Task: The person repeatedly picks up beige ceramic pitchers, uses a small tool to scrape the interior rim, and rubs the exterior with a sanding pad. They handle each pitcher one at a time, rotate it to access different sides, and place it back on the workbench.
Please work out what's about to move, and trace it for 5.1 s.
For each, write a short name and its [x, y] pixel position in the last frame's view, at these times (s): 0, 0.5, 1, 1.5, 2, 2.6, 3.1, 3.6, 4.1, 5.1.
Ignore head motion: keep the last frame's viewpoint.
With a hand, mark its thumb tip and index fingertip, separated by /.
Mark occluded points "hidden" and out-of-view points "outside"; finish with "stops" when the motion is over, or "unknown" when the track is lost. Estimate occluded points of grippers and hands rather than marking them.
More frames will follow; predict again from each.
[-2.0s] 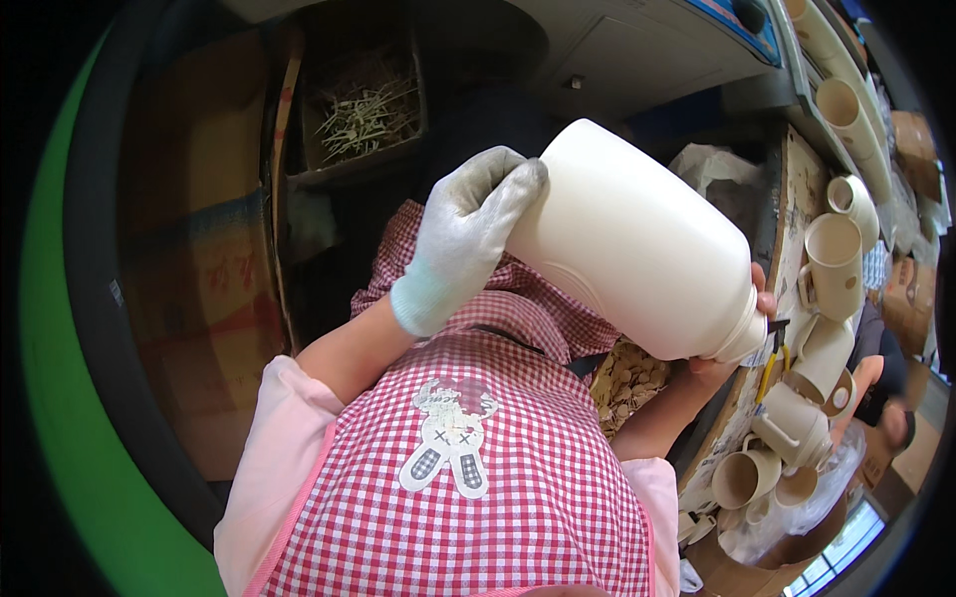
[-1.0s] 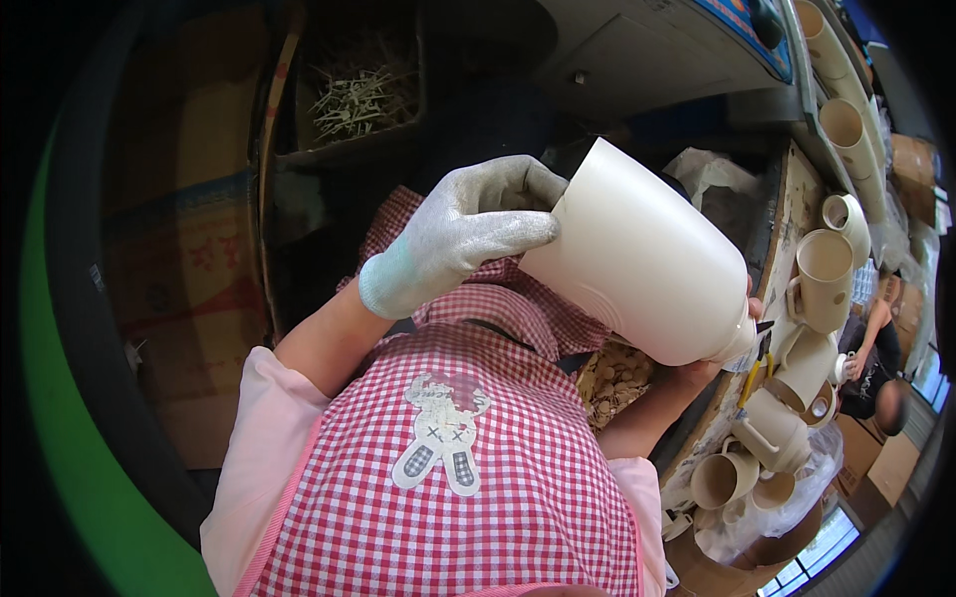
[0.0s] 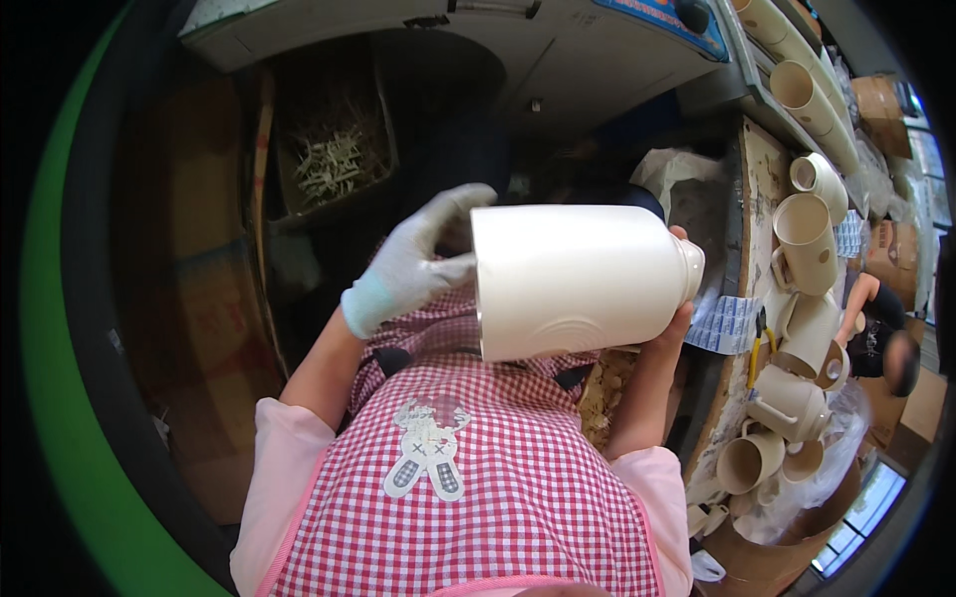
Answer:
beige pitcher: hidden hidden hidden hidden hidden [160, 428] [146, 424] [162, 422] [367, 246] [521, 251]
knife with yellow and black handle: [665, 237] [626, 211] [608, 208] [609, 208] [632, 283] [560, 269] [532, 259] [526, 257] [573, 225] [636, 282]
right hand: [685, 309]/[666, 226] [613, 191]/[616, 189] [597, 194]/[604, 197] [596, 194]/[604, 195] [648, 237]/[643, 244] [545, 282]/[535, 270] [519, 273]/[509, 261] [508, 268]/[500, 257] [571, 222]/[530, 210] [593, 285]/[618, 282]

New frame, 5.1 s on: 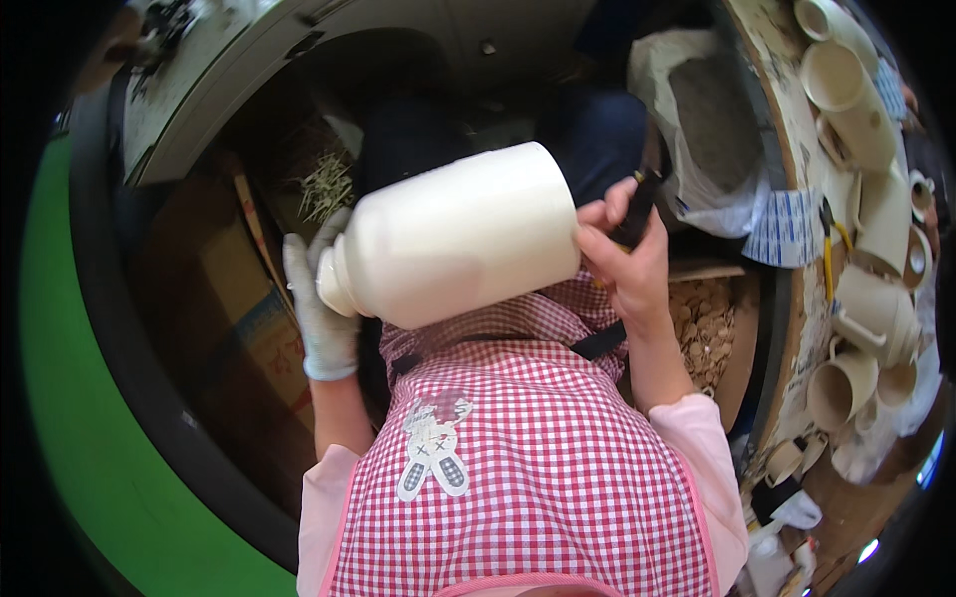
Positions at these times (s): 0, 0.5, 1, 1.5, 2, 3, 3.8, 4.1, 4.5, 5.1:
beige pitcher: [456, 236] [410, 238] [339, 321] [366, 261] [361, 276] [220, 199] [262, 238] [263, 225] [300, 253] [316, 256]
knife with yellow and black handle: [635, 213] [590, 250] [485, 254] [512, 263] [483, 313] [821, 138] hidden hidden hidden hidden
translucent sealing ring: hidden hidden hidden hidden hidden hidden hidden [715, 111] [359, 234] hidden
branched beige plastic sprue: hidden [264, 237] [339, 305] [475, 369] [446, 363] hidden hidden hidden hidden hidden
left hand: [290, 233]/[339, 207] [277, 215]/[294, 195] [394, 348]/[349, 300] [474, 329]/[459, 314] [456, 316]/[429, 323] [166, 206]/[132, 228] [220, 269]/[216, 221] [344, 266]/[248, 191] [379, 275]/[306, 193] [410, 294]/[347, 198]
right hand: [579, 234]/[614, 220] [572, 279]/[583, 246] [508, 279]/[505, 271] [525, 289]/[555, 280] [491, 312]/[528, 352] [813, 135]/[822, 136] [717, 149]/[715, 152] [721, 144]/[717, 130] [399, 273]/[344, 241] [422, 282]/[409, 280]

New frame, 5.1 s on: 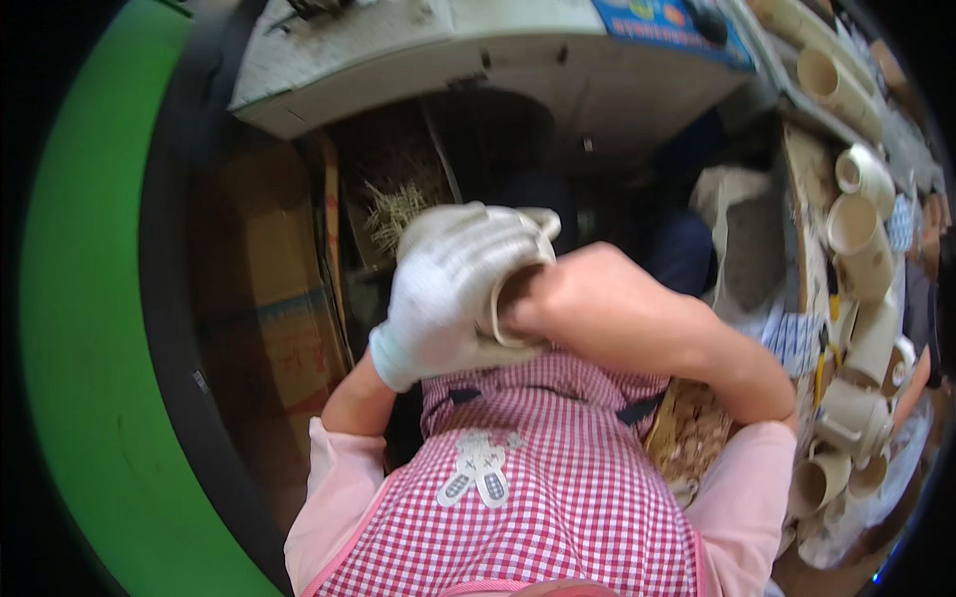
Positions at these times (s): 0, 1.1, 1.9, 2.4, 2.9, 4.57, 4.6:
beige pitcher: hidden outside [795, 50] hidden hidden hidden hidden
beige pitcher: [500, 276] [529, 287] [561, 268] [560, 269] [559, 279] [574, 286] [575, 283]
left hand: [536, 335]/[540, 241] [497, 218]/[493, 223] [528, 199]/[515, 214] [518, 209]/[500, 221] [518, 200]/[506, 213] [543, 326]/[562, 304] [549, 327]/[564, 301]
right hand: [546, 328]/[534, 324] outside [790, 53]/[809, 59] [838, 96]/[845, 97] [800, 155]/[798, 157] [598, 336]/[597, 325] [601, 333]/[603, 324]

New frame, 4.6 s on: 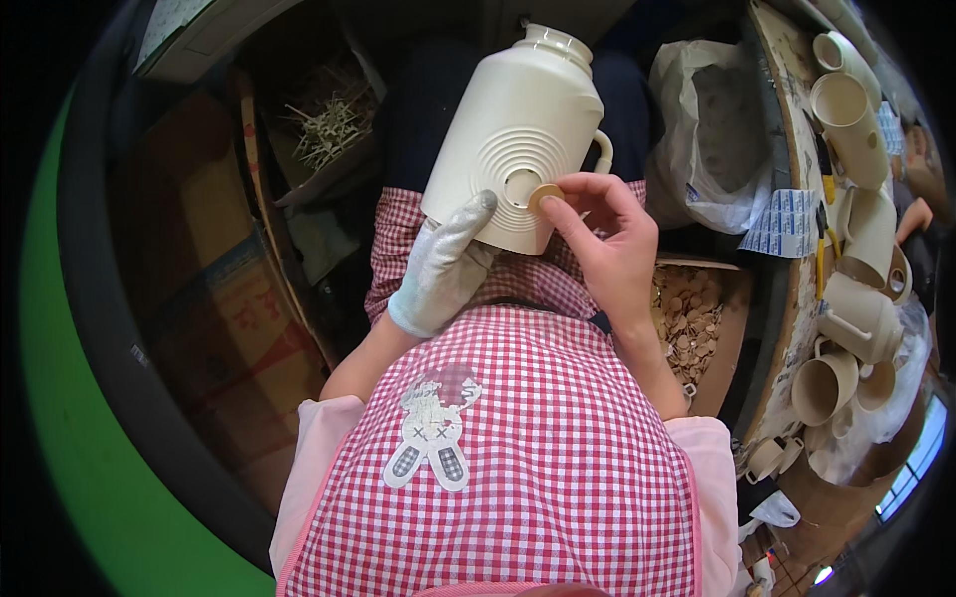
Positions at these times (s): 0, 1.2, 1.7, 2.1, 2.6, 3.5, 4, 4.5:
beige pitcher: [512, 142] [529, 136] [519, 122] [520, 117] [527, 117] [521, 123] [520, 124] [514, 138]
knife with yellow and black handle: hidden hidden hidden hidden [818, 135] [567, 202] [581, 185] [569, 169]
small round tan disc: [545, 199] [538, 206] [515, 179] [508, 156] [500, 139] [496, 156] [497, 140] [521, 135]
left hand: [484, 197]/[503, 169] [523, 207]/[507, 170] [502, 179]/[495, 148] [507, 165]/[499, 133] [494, 158]/[494, 119] [480, 167]/[487, 152] [507, 152]/[501, 123] [501, 159]/[508, 138]
right hand: [554, 198]/[556, 189] [559, 199]/[563, 219] [528, 164]/[568, 169] [522, 162]/[571, 158] [804, 142]/[808, 140] [561, 218]/[547, 160] [573, 195]/[561, 140] [569, 189]/[544, 136]

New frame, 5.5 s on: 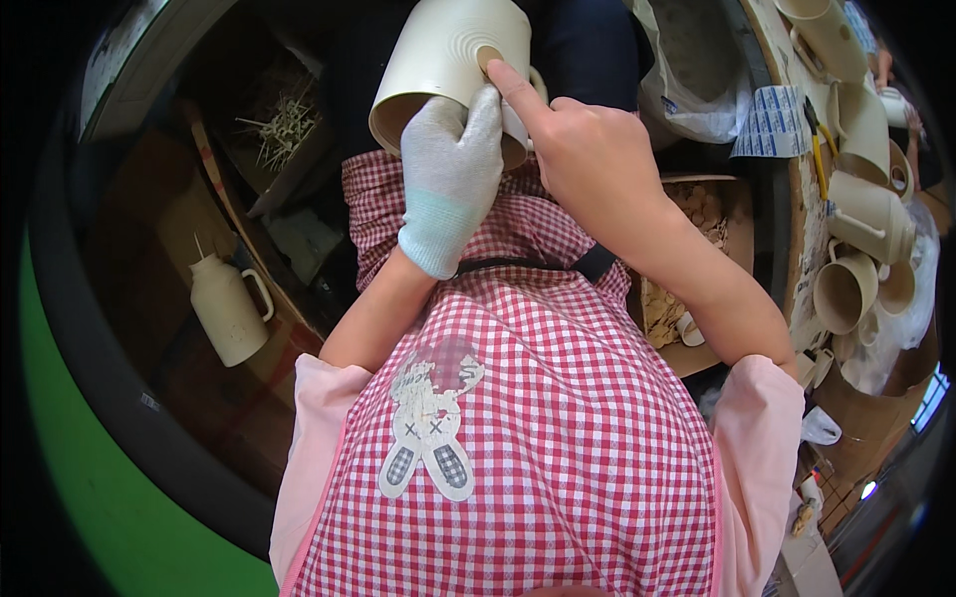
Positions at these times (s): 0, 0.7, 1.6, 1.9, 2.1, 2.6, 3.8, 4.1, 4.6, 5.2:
beige pitcher: [453, 72] [515, 68] [438, 46] hidden hidden hidden hidden hidden hidden hidden
beige pitcher: [227, 309] [227, 309] [227, 309] [227, 309] [227, 309] [227, 309] [227, 309] [181, 254] [428, 161] [278, 148]
knife with yellow and black handle: hidden [669, 93] [762, 43] [776, 36] [787, 40] [787, 40] [787, 40] [787, 40] [787, 40] [804, 36]
small round tan disc: [490, 61] [453, 109] [453, 145] [102, 85] hidden hidden hidden hidden hidden hidden
branched beige plastic sprue: [199, 248] [199, 248] [199, 248] [199, 248] [199, 248] [199, 248] [153, 263] [136, 270] [303, 150] [206, 239]
left hand: [490, 89]/[493, 95] [449, 107]/[442, 95] [348, 121]/[341, 103] [68, 197]/[60, 189] unknown
right hand: [549, 130]/[489, 62] [698, 25]/[638, 30] outside [777, 33]/[788, 20] [717, 3]/outside [561, 19]/[558, 8] [576, 28]/[573, 20] [452, 68]/[435, 36] [780, 49]/[781, 43] [792, 28]/[790, 18]

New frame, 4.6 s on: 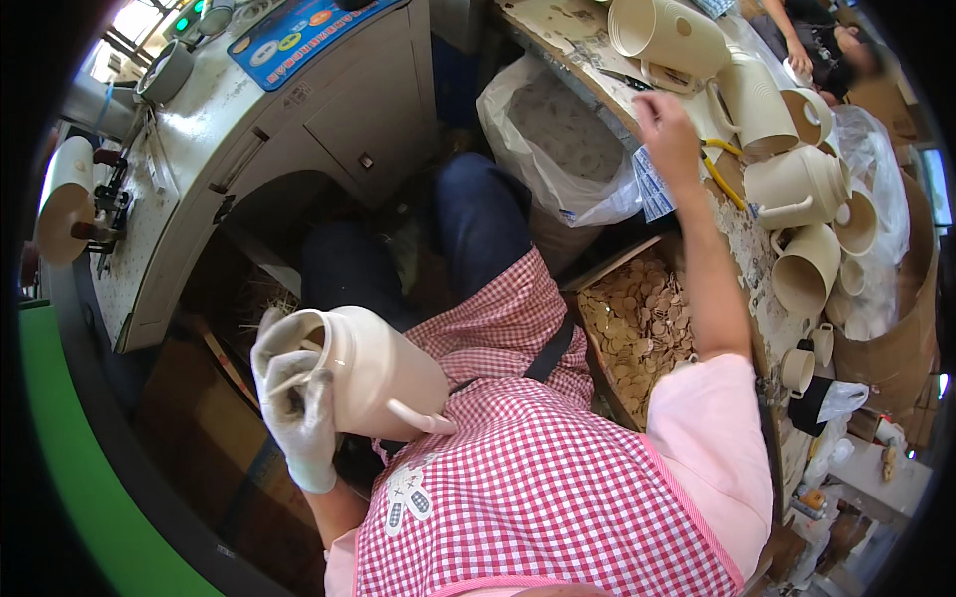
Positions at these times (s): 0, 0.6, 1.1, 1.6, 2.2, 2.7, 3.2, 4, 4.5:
beige pitcher: [370, 376] [278, 390] [344, 384] [334, 393] [230, 359] [187, 357] [259, 331] [281, 314] [311, 306]
knife with yellow and black handle: [636, 84] [649, 66] [352, 347] [432, 365] [409, 240] [621, 81] stops
branched beige plastic sprue: [296, 379] [254, 447] [332, 408] [443, 404] [229, 404] hidden hidden hidden hidden
left hand: [328, 368]/[316, 357] [294, 438]/[259, 408] [352, 415]/[328, 389] [417, 401]/[399, 386] [251, 376]/[214, 370] [151, 389]/[123, 406] [215, 355]/[171, 354] [357, 333]/[266, 289] [357, 339]/[267, 282]
right hand: [631, 102]/[631, 95] [634, 69]/[630, 58] [373, 349]/[384, 321] [424, 358]/[470, 378] [439, 228]/[453, 260] [611, 86]/[624, 73] [554, 124]/[562, 115] [351, 342]/[309, 327] [357, 342]/[361, 324]

